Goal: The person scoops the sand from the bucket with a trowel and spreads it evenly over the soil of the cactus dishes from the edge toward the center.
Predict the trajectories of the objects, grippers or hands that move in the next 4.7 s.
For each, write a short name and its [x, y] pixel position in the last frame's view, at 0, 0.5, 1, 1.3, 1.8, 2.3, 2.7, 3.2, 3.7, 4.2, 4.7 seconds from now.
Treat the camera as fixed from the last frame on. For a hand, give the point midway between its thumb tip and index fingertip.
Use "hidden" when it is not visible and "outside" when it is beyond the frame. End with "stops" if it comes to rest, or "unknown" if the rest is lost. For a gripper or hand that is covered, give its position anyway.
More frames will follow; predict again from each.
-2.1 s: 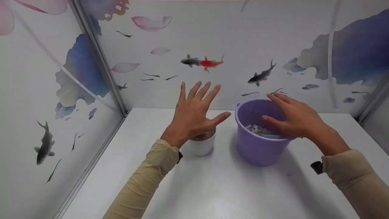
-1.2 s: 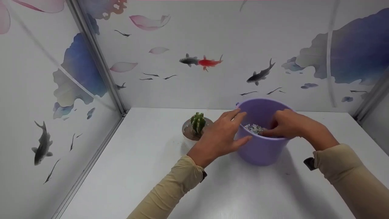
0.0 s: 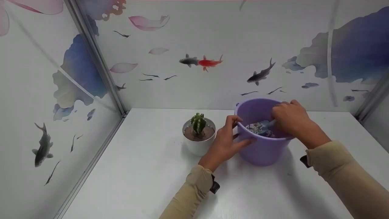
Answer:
light blue trowel: [265, 127] [268, 131] [266, 133] [265, 133] [260, 132] [260, 129] [260, 128] [265, 122] [267, 120] [267, 119] [263, 112]
left hand: [250, 131] [249, 131] [249, 132] [249, 132] [249, 132] [249, 132] [248, 131] [249, 131] [249, 131] [244, 131] [235, 149]
right hand: [274, 124] [278, 133] [277, 133] [276, 134] [267, 135] [267, 129] [269, 127] [277, 122] [279, 121] [279, 120] [275, 114]

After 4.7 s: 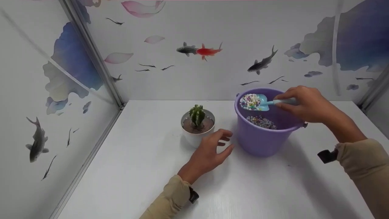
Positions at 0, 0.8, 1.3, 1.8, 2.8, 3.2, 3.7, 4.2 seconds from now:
light blue trowel: [264, 103] [248, 101] [237, 104] [233, 105] [228, 107] stops
left hand: [236, 141] [192, 130] [196, 124] stops
right hand: [277, 105] [260, 103] [248, 104] [244, 104] [240, 106] stops

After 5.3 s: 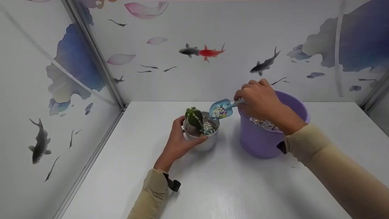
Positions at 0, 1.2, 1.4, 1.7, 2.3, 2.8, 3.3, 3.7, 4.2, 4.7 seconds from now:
light blue trowel: [228, 108] [226, 107] [226, 107] [226, 107] [225, 107] [222, 108] [219, 108] [217, 105] [218, 104] [228, 100]
left hand: [199, 126] [198, 127] [198, 126] [197, 126] [200, 128] [200, 128] [198, 128] [197, 128] [196, 128] [193, 135]
right hand: [240, 105] [237, 105] [236, 105] [236, 105] [236, 105] [233, 104] [231, 103] [229, 100] [231, 101] [243, 101]

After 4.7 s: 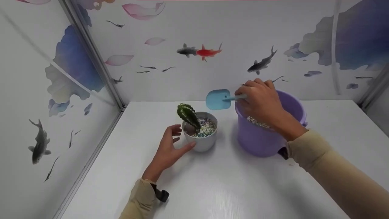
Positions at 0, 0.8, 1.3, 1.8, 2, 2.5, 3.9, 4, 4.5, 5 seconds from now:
light blue trowel: [226, 99] [257, 94] [267, 103] [264, 110] [268, 112] [269, 119] [265, 124] [264, 124] [262, 123] [261, 120]
left hand: [191, 135] [220, 139] [235, 132] [249, 123] [251, 124] stops
right hand: [240, 100] [271, 97] [278, 103] [274, 107] [278, 107] [280, 116] [274, 128] [272, 128] [270, 126] [271, 119]

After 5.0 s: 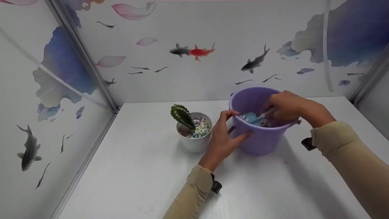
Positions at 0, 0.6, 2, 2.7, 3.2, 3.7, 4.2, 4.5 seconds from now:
light blue trowel: [256, 119] [262, 112] [262, 104] [252, 101] [242, 102] [229, 104] [223, 104] [222, 105]
left hand: [247, 123] [247, 123] [240, 126] [215, 147] [187, 135] [191, 129] stops
right hand: [266, 117] [273, 111] [275, 106] [265, 103] [254, 103] [242, 105] [235, 105] [235, 105]

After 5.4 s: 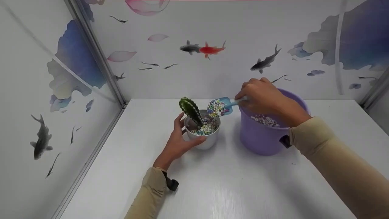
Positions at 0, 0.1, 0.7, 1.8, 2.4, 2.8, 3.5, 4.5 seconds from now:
light blue trowel: [228, 105] [228, 105] [227, 105] [227, 106] [227, 106] [225, 107] [224, 106] [220, 104]
right hand: [240, 104] [239, 105] [238, 105] [238, 104] [238, 104] [237, 105] [235, 104] [232, 102]

